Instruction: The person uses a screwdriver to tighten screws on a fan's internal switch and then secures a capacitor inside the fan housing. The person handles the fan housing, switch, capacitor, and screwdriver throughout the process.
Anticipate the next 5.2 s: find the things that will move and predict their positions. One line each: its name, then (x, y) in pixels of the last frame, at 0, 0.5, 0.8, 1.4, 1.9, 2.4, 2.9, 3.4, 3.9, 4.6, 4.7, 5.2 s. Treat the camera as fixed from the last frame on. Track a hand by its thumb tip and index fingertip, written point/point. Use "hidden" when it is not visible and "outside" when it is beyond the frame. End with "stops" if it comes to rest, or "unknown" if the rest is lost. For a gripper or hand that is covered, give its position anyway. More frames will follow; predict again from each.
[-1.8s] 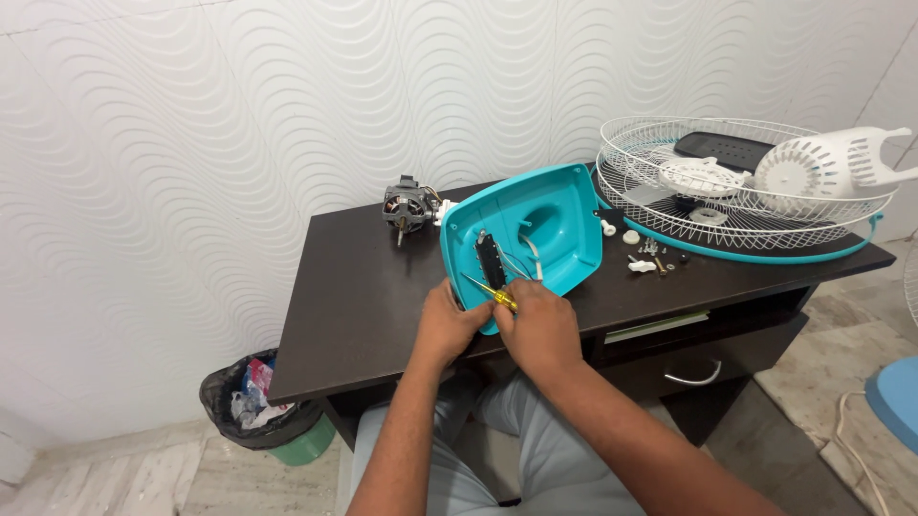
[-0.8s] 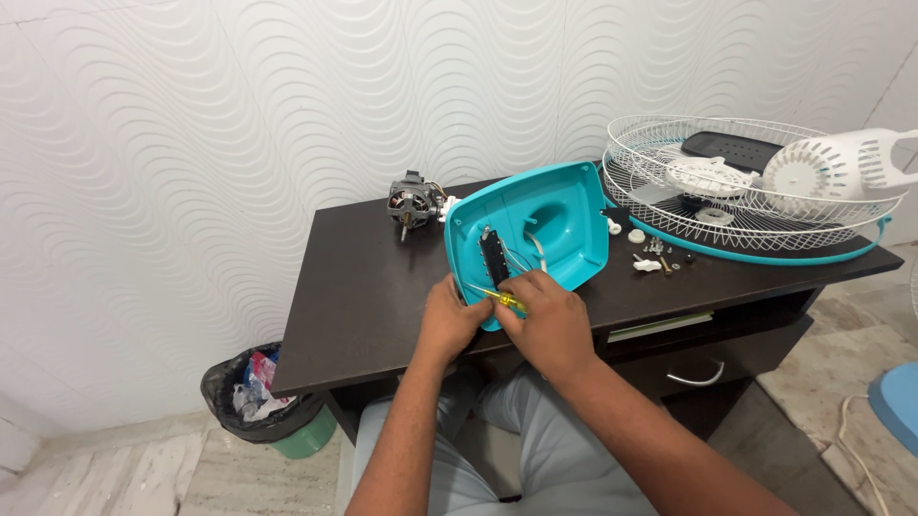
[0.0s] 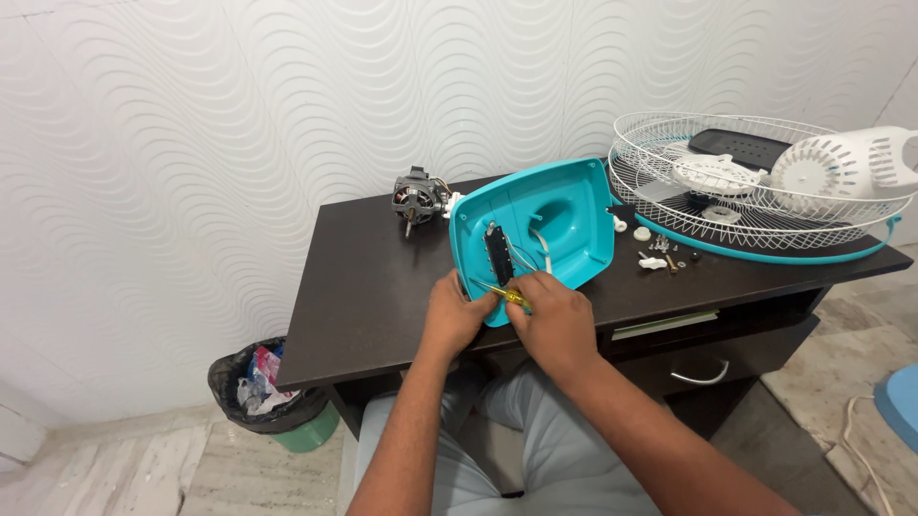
teal plastic fan base housing: (531, 238) (532, 238) (531, 239) (541, 238) (553, 228) stops
yellow-handled screwdriver: (511, 295) (520, 292) (546, 277) (531, 307) (510, 312) (490, 312) (463, 316) stops
white cylindrical capacitor: hidden hidden (553, 363) hidden hidden hidden hidden (579, 354) stops
small metal screw: hidden hidden hidden hidden hidden hidden (546, 323) (598, 315) (704, 236) hidden hidden hidden
left hand: (495, 293)/(488, 283) (498, 292)/(487, 283) (500, 290)/(484, 273) (486, 275)/(480, 298) (503, 278)/(503, 295) (462, 258)/(484, 260) (432, 253)/(457, 294) (438, 254)/(460, 298) (444, 254)/(461, 298) stops
right hand: (507, 306)/(513, 287) (513, 297)/(519, 286) (540, 288)/(528, 272) (518, 310)/(520, 299) (500, 319)/(505, 309) (512, 336)/(501, 331) (564, 325)/(543, 321) (619, 308)/(608, 301) (709, 237)/(710, 231) (678, 239)/(675, 229) (675, 242)/(673, 232) (683, 239)/(678, 228)

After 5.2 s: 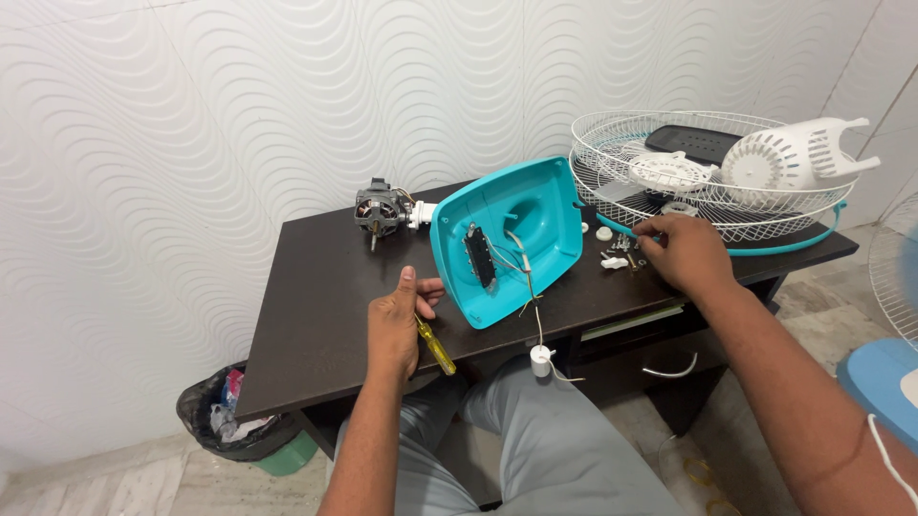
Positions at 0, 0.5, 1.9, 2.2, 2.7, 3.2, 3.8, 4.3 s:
yellow-handled screwdriver: (427, 337) (427, 335) (429, 338) (431, 337) (433, 327) (418, 353) (426, 367) (426, 366)
small metal screw: hidden hidden hidden hidden (525, 292) (470, 300) (475, 314) hidden
left hand: (406, 268)/(426, 313) (405, 268)/(427, 314) (407, 268)/(427, 315) (402, 270)/(426, 315) (384, 268)/(434, 284) (405, 272)/(433, 295) (466, 300)/(457, 289) (440, 294)/(443, 291)
right hand: (640, 240)/(635, 230) (640, 247)/(635, 236) (631, 240)/(637, 240) (659, 221)/(661, 228) (526, 296)/(525, 294) (471, 308)/(468, 298) (481, 316)/(480, 314) (517, 289)/(512, 290)

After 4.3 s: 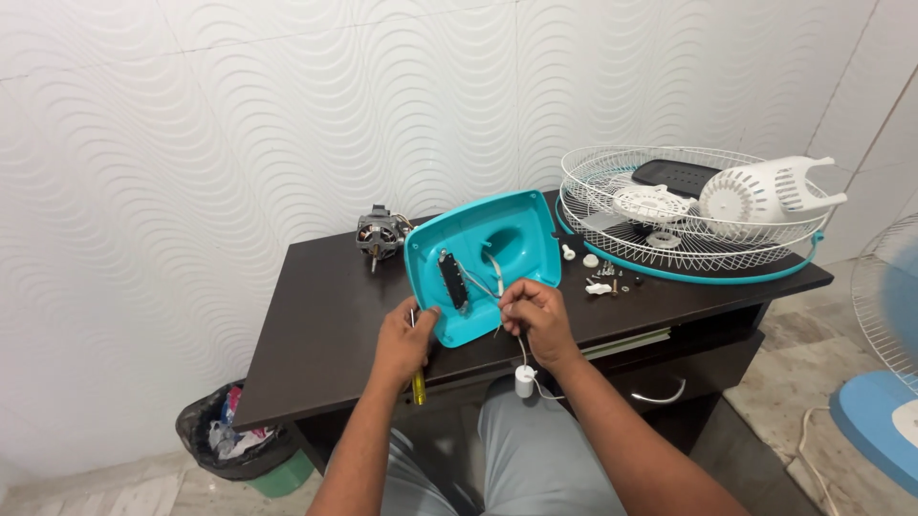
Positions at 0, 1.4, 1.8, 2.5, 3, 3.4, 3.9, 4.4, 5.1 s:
left hand: (435, 309)/(439, 307) (450, 318)/(443, 308) (452, 320)/(443, 313) (451, 319)/(442, 317) (451, 312)/(443, 318) (451, 313)/(443, 316) (454, 318)/(444, 316) stops
right hand: (507, 307)/(503, 307) (467, 340)/(464, 333) (469, 342)/(464, 335) (469, 340)/(464, 335) (480, 328)/(475, 323) (472, 328)/(472, 318) (465, 323)/(463, 316) (465, 322)/(470, 314) (466, 322)/(470, 309)

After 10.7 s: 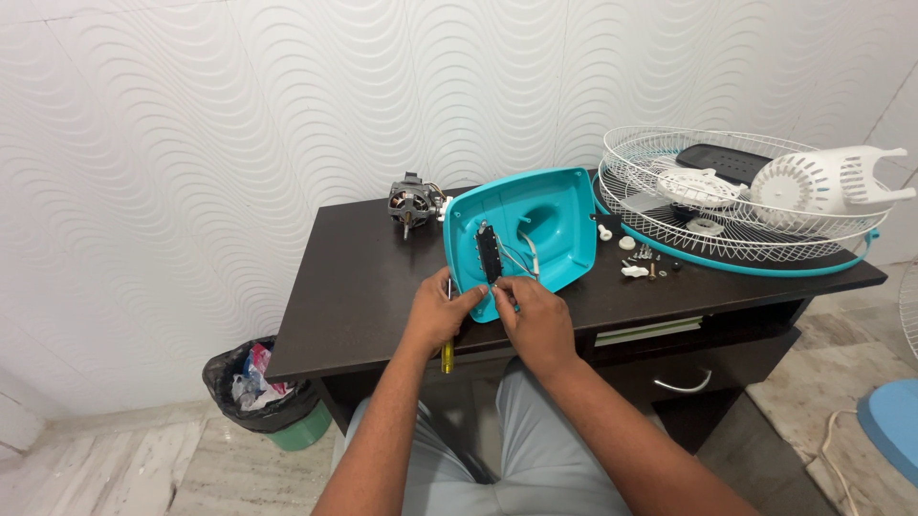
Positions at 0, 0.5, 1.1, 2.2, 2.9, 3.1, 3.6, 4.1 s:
yellow-handled screwdriver: (448, 348) (448, 348) (447, 348) (446, 349) (467, 334) (480, 324) (543, 317) (551, 320)
left hand: (484, 289)/(476, 287) (484, 288)/(475, 285) (485, 287)/(478, 286) (481, 275)/(476, 284) (483, 275)/(480, 281) (482, 277)/(477, 288) (480, 277)/(479, 280) (489, 269)/(475, 260)
right hand: (494, 292)/(502, 284) (495, 293)/(500, 282) (495, 292)/(502, 283) (441, 368)/(456, 352) (484, 358)/(471, 341) (499, 345)/(493, 325) (550, 318)/(554, 309) (553, 320)/(561, 309)

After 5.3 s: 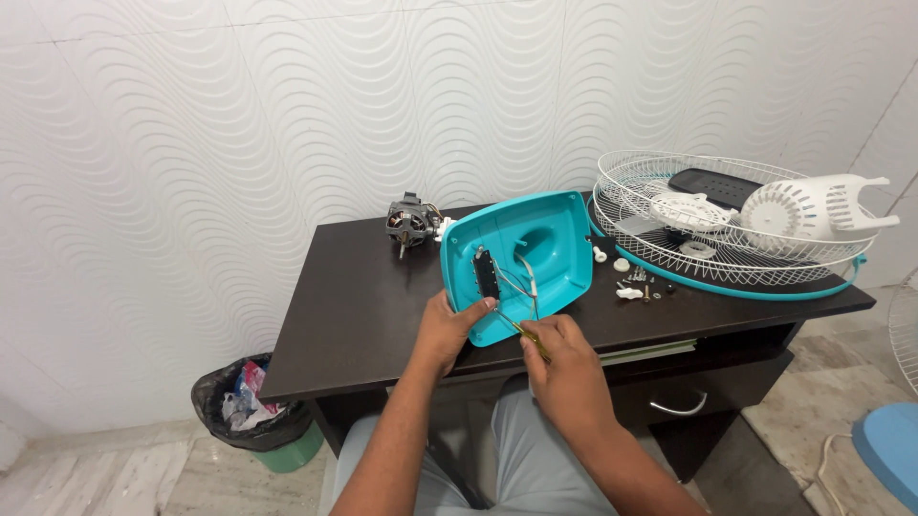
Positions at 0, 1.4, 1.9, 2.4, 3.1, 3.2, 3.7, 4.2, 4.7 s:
left hand: (492, 302)/(486, 294) outside (593, 488)/(603, 466) (478, 294)/(441, 268) (491, 317)/(475, 302) stops
right hand: (524, 342)/(524, 325) (534, 344)/(530, 328) (530, 344)/(525, 326) (525, 341)/(519, 325) (520, 323)/(529, 312) (523, 332)/(538, 321) (517, 338)/(525, 332) (520, 350)/(535, 333) (528, 333)/(533, 328)

